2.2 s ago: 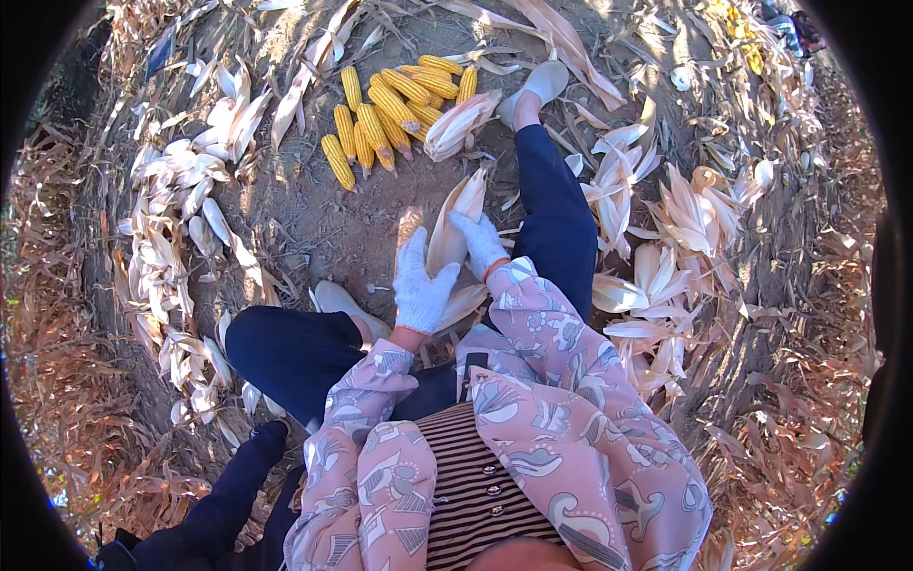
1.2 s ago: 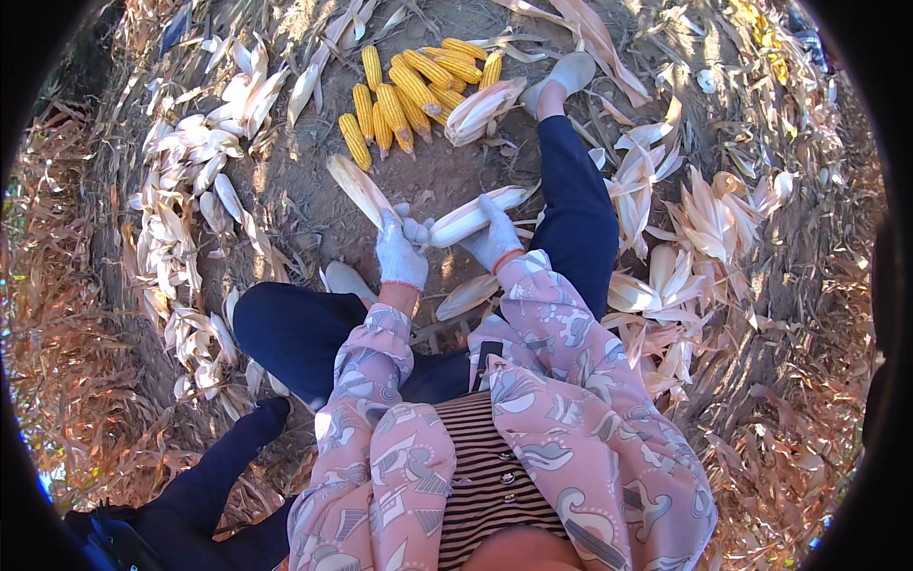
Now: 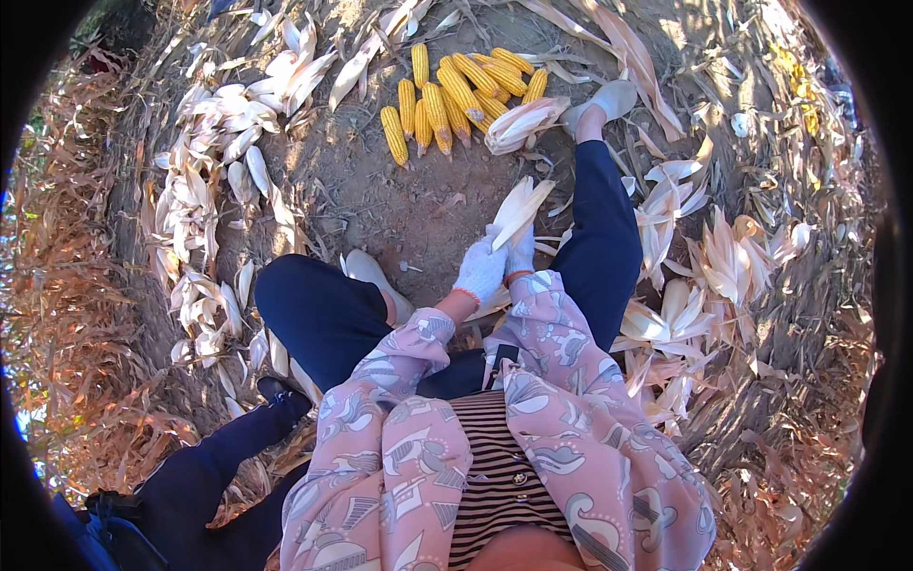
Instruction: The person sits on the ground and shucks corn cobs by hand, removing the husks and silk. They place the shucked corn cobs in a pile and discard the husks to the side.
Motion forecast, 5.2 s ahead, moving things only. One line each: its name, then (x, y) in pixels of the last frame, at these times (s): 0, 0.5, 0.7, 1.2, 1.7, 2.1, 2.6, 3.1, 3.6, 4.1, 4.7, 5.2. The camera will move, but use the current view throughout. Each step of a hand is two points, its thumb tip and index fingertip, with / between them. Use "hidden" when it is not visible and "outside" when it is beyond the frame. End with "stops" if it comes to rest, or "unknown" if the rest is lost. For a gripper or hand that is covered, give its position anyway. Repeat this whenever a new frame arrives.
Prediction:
ear of corn: (519, 228) (509, 200) (510, 204) (468, 233) (482, 244) (495, 221) (525, 202) (496, 225) (511, 197) (502, 205) (525, 203) (518, 198)
pale corn husk leaf: (518, 211) (437, 235) (490, 302) (482, 304) stops
pale corn husk leaf: hidden hidden hidden hidden hidden (407, 199) (500, 187) (539, 254) (465, 215) (465, 237) (472, 213) (420, 134)
left hand: (506, 248)/(508, 243) (457, 274)/(430, 257) (483, 328)/(483, 302) (473, 227)/(469, 220) (476, 235)/(469, 233) (390, 202)/(403, 190) (492, 257)/(452, 197) (506, 257)/(512, 245) (444, 218)/(493, 225) (472, 261)/(477, 262) (446, 240)/(445, 237) (393, 174)/(391, 164)
right hand: (511, 220)/(515, 211) (492, 215)/(520, 189) (517, 200)/(513, 194) (483, 226)/(482, 214) (501, 209)/(493, 210) (545, 204)/(513, 205) (497, 218)/(494, 206) (499, 232)/(488, 226) (507, 209)/(498, 206) (510, 216)/(492, 214) (519, 210)/(511, 204) (504, 215)/(506, 211)

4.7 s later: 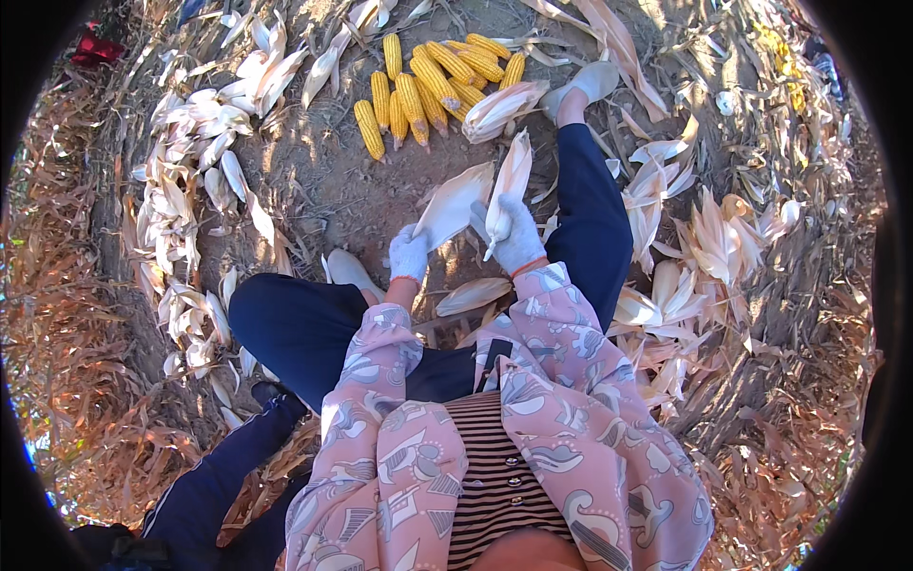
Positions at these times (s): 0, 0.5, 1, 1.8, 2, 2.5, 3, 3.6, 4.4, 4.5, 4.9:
ear of corn: (508, 190) (501, 186) (483, 188) (449, 202) (451, 207) (466, 205) (482, 210) (509, 214) (500, 215) (510, 206) (494, 201)
pale corn husk leaf: (454, 204) (394, 125) (477, 88) stops
pale corn husk leaf: hidden hidden hidden hidden hidden hidden hidden (434, 202) (523, 247) (539, 263) (427, 191)
left hand: (428, 232)/(428, 230) (369, 168)/(367, 158) (459, 107)/(440, 96) (456, 205)/(453, 193) (460, 200)/(457, 189) (462, 205)/(458, 194) (471, 224)/(464, 203) (430, 200)/(432, 189) (494, 253)/(499, 240) (501, 259)/(506, 247) (459, 221)/(470, 225)
right hand: (502, 198)/(494, 192) (487, 204)/(489, 200) (470, 208)/(472, 204) (485, 203)/(454, 222) (483, 215)/(456, 221) (488, 218)/(470, 217) (498, 198)/(493, 186) (496, 202)/(487, 201) (500, 200)/(490, 208) (502, 199)/(493, 206) (501, 187)/(485, 189)

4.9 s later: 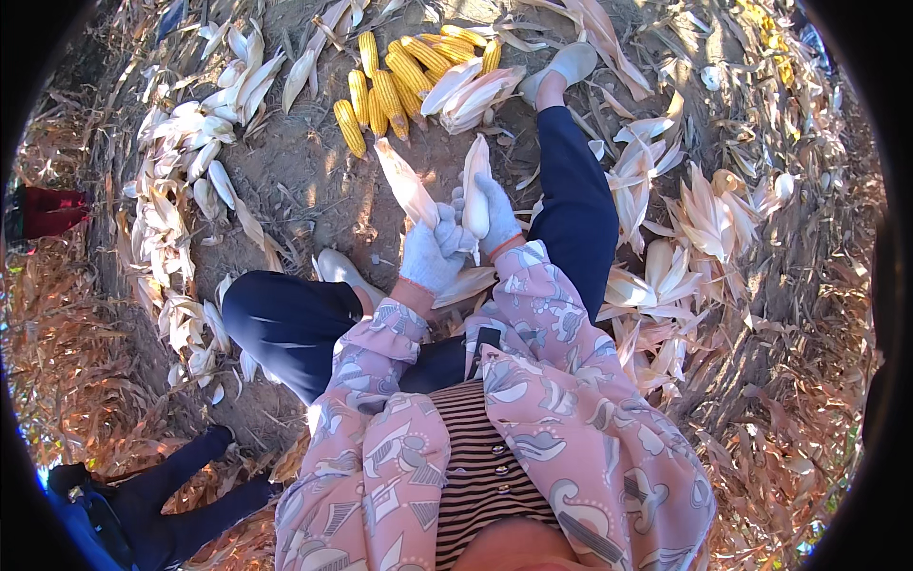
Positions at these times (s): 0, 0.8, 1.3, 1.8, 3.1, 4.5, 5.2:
ear of corn: (476, 190) (472, 204) (475, 205) (475, 208) (484, 203) (475, 203) (455, 209)
pale corn husk leaf: (407, 184) (437, 197) (426, 199) (442, 215) (443, 204) (343, 155) (449, 86)
left hand: (441, 212)/(452, 216) (436, 225)/(432, 219) (416, 220)/(408, 217) (413, 214)/(407, 202) (387, 210)/(398, 209) (319, 180)/(313, 171) (428, 106)/(418, 107)
right hand: (483, 175)/(467, 179) (475, 192)/(459, 193) (473, 195)/(459, 198) (477, 192)/(464, 188) (486, 181)/(473, 177) (477, 186)/(468, 189) (450, 200)/(440, 202)

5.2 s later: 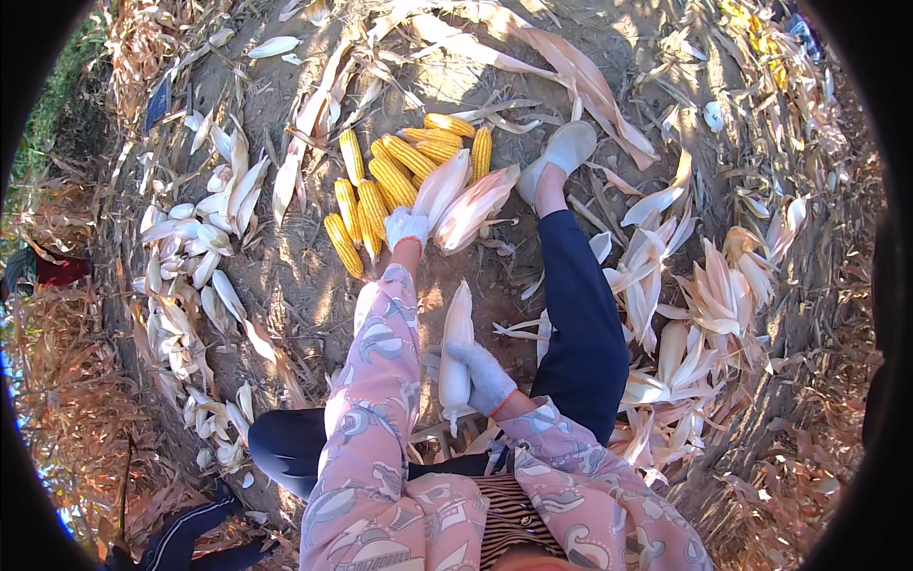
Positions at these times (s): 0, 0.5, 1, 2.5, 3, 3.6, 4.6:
ear of corn: (456, 350) (463, 346) (465, 326) (471, 356) (478, 349) (484, 334) (478, 342)
pale corn husk leaf: hidden hidden hidden hidden (440, 343) (477, 325) (427, 352)
left hand: (421, 214)/(411, 214) (424, 217)/(412, 208) (411, 281)/(409, 271) (464, 376)/(462, 356) (430, 366)/(429, 353) (468, 389)/(464, 366) (421, 367)/(437, 350)
right hand: (450, 345)/(441, 340) (457, 341)/(445, 342) (465, 320)/(460, 313) (488, 318)/(472, 316) (502, 308)/(490, 313) (484, 314)/(466, 313) (467, 331)/(466, 316)

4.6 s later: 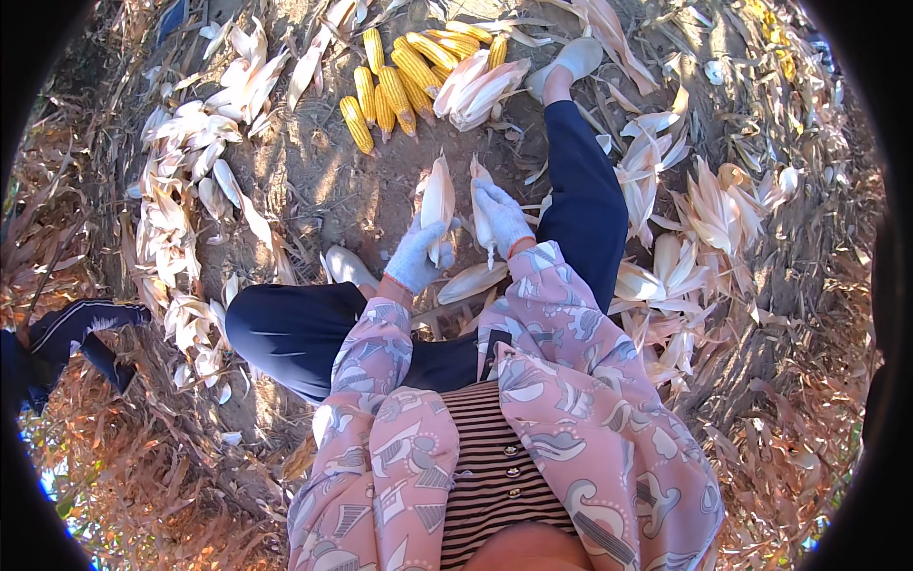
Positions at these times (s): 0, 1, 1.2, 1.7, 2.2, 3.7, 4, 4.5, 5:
ear of corn: (484, 208) (486, 221) (482, 224) (482, 209) (478, 220) (461, 206) (460, 208) (466, 193) (439, 210)
pale corn husk leaf: (437, 204) (456, 231) (449, 222) (446, 231) (437, 227) (460, 82) (470, 78) (463, 82) (463, 82)
left hand: (430, 215)/(445, 208) (440, 238)/(431, 224) (428, 225)/(421, 219) (431, 239)/(421, 238) (425, 237)/(414, 236) (445, 82)/(437, 80) (453, 83)/(449, 67) (433, 67)/(422, 62) (430, 181)/(430, 175)
right hand: (475, 193)/(473, 185) (468, 204)/(470, 207) (464, 206)/(464, 208) (472, 195)/(473, 196) (460, 202)/(463, 216) (454, 199)/(447, 207) (451, 210)/(445, 211) (470, 188)/(470, 186) (442, 206)/(451, 196)

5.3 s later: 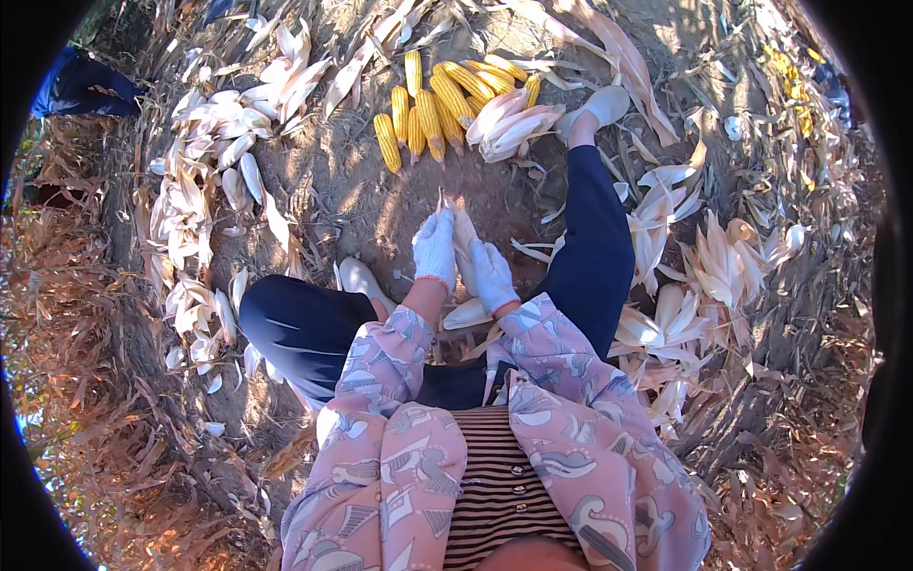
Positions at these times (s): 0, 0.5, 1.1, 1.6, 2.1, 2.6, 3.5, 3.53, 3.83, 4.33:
ear of corn: (465, 247) (460, 257) (474, 256) (471, 260) (477, 255) (474, 271) (485, 249) (487, 248) (493, 241) (482, 259)
bunch of thin inner husks: hidden hidden hidden hidden hidden hidden (456, 246) (456, 244) (441, 259) hidden
left hand: (447, 213)/(453, 211) (435, 223)/(446, 226) (465, 249)/(463, 252) (465, 250)/(463, 254) (467, 250)/(470, 244) (461, 251)/(470, 251) (452, 232)/(458, 233) (450, 231)/(456, 233) (442, 236)/(436, 247) (480, 275)/(471, 250)
right hand: (474, 242)/(469, 245) (465, 254)/(477, 247) (471, 250)/(477, 248) (469, 253)/(475, 246) (471, 249)/(483, 244) (468, 255)/(474, 251) (506, 225)/(503, 230) (506, 224)/(503, 229) (530, 217)/(522, 223) (492, 236)/(488, 240)

